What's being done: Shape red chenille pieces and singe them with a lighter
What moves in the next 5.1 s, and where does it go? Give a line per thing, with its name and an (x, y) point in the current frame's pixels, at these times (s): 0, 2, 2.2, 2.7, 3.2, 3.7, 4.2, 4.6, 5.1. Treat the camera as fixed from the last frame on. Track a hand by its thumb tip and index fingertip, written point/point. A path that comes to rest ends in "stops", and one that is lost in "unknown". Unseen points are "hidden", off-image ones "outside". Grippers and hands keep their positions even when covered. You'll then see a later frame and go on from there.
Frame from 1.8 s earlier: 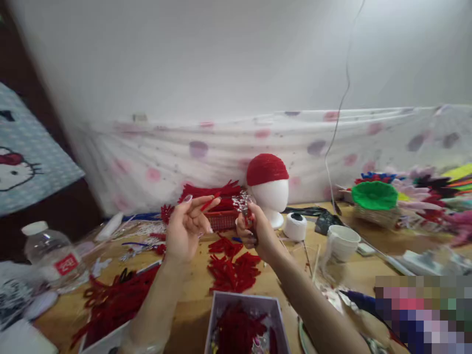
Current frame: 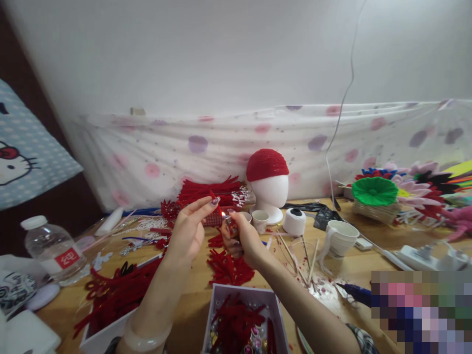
red lighter: (232, 227) hidden (251, 207) (254, 204) (248, 209) (256, 204) (249, 208) (246, 210) (241, 220)
bunch of short red chenille pieces: (215, 206) (222, 214) (221, 211) (204, 220) (206, 212) (170, 205) (193, 209) (194, 210) (182, 208)
left hand: (219, 201)/(212, 199) (228, 222)/(227, 219) (226, 220)/(226, 217) (215, 214)/(208, 209) (231, 205)/(228, 205) (203, 191)/(191, 211) (218, 200)/(217, 200) (218, 200)/(217, 202) (213, 195)/(207, 195)

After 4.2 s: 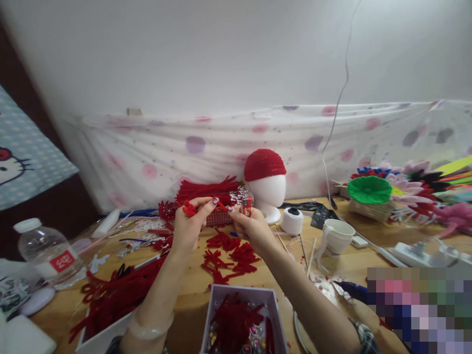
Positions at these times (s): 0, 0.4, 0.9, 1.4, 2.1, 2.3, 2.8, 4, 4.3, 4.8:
red lighter: (247, 207) (243, 209) (239, 220) (232, 224) (241, 223) (250, 207) (245, 213) (238, 219) (233, 224) (226, 231)
bunch of short red chenille pieces: (191, 209) (192, 211) (180, 209) (184, 210) (199, 231) (218, 242) (194, 211) (183, 209) (182, 208) (186, 210)
left hand: (215, 200)/(215, 200) (216, 200)/(215, 202) (210, 195)/(204, 195) (212, 197)/(210, 198) (214, 207)/(217, 204) (226, 221)/(234, 215) (223, 211)/(220, 210) (214, 200)/(207, 203) stops
right hand: (227, 210)/(237, 218) (225, 212)/(233, 219) (235, 211)/(239, 226) (229, 214)/(232, 230) (233, 199)/(231, 218) (231, 207)/(241, 220) (223, 216)/(223, 226) (215, 223)/(217, 234) (228, 210)/(233, 233) (222, 220)/(226, 239)

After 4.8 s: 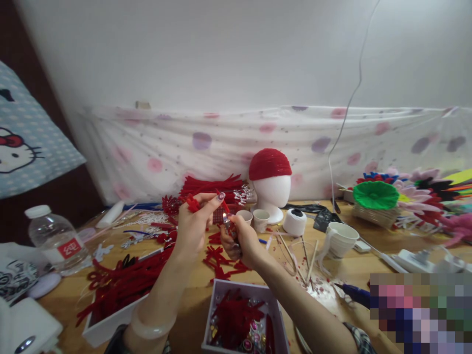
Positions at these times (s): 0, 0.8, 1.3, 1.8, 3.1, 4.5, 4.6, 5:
red lighter: (231, 228) (248, 212) (235, 226) (258, 207) (257, 206) (270, 197) (265, 201) (261, 203)
bunch of short red chenille pieces: (194, 205) (191, 202) (192, 203) (195, 203) (207, 205) (231, 247) (225, 225) (197, 194)
left hand: (224, 194)/(218, 198) (225, 196)/(216, 198) (225, 195)/(218, 199) (229, 203)/(221, 206) (227, 202)/(224, 209) (240, 257)/(235, 262) (242, 232)/(232, 239) (227, 189)/(218, 193)
right hand: (227, 217)/(231, 236) (243, 203)/(246, 224) (230, 215)/(235, 233) (257, 189)/(259, 214) (237, 208)/(237, 213) (252, 206)/(254, 208) (245, 208)/(248, 211) (239, 207)/(240, 211)

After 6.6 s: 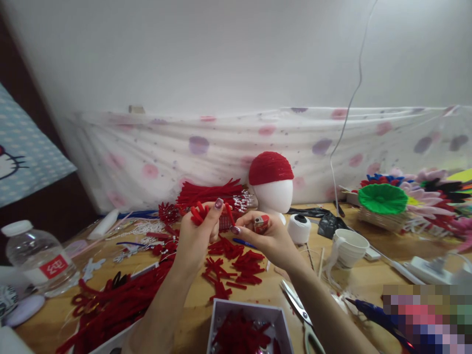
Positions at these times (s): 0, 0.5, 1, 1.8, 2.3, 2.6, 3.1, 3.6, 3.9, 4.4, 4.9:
red lighter: (262, 223) (252, 225) (239, 235) (237, 231) (246, 221) (254, 220) (256, 218) (238, 232) (233, 237) (233, 237) (237, 234)
bunch of short red chenille pieces: (200, 213) (190, 211) (186, 207) (188, 208) (185, 207) (211, 218) (209, 216) (193, 212) stops
left hand: (226, 203)/(223, 214) (217, 202)/(213, 206) (211, 195)/(206, 202) (211, 196)/(208, 203) (209, 198)/(202, 209) (225, 216)/(221, 222) (239, 221)/(229, 226) (228, 208)/(218, 214) (229, 207)/(220, 213) (232, 208)/(220, 215) (231, 207)/(216, 216)
right hand: (234, 229)/(236, 234) (231, 225)/(235, 235) (236, 218)/(237, 242) (234, 223)/(237, 241) (242, 209)/(236, 227) (231, 220)/(229, 213) (231, 225)/(238, 232) (233, 219)/(239, 242) (229, 221)/(233, 246) (230, 218)/(234, 246) (232, 223)/(235, 245)

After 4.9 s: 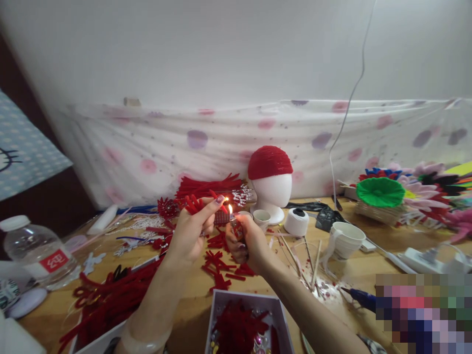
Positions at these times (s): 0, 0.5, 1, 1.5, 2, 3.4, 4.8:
red lighter: (237, 227) (256, 210) (261, 205) (264, 204) (252, 212) (236, 227) (236, 231)
bunch of short red chenille pieces: (194, 205) (196, 205) (222, 230) (209, 209) (183, 205) (188, 207) (190, 209)
left hand: (230, 200)/(215, 209) (229, 203)/(224, 210) (247, 252)/(243, 251) (236, 211)/(229, 216) (215, 191)/(213, 193) (216, 194)/(212, 192) (228, 207)/(215, 216)
right hand: (231, 217)/(234, 238) (255, 192)/(255, 220) (257, 190)/(254, 211) (238, 208)/(240, 213) (229, 215)/(235, 221) (232, 214)/(236, 238) (230, 222)/(235, 241)

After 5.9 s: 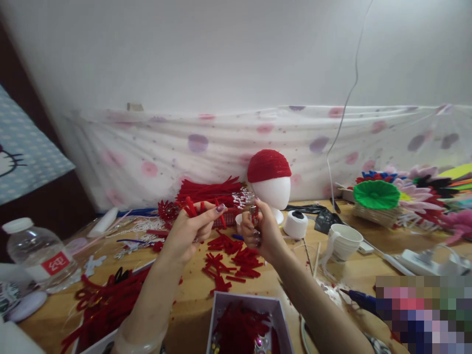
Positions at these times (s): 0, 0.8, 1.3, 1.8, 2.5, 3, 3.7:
red lighter: (254, 216) (254, 215) (241, 235) (241, 233) (240, 229) (235, 230) (243, 222)
bunch of short red chenille pieces: (192, 208) (218, 221) (187, 201) (176, 199) (189, 208) (194, 209) (192, 214)
left hand: (227, 208)/(217, 216) (244, 227)/(234, 226) (214, 198)/(210, 200) (205, 195)/(198, 199) (218, 197)/(211, 198) (224, 201)/(219, 204) (219, 202)/(220, 202)
right hand: (251, 198)/(254, 225) (231, 221)/(230, 224) (233, 249)/(241, 250) unknown

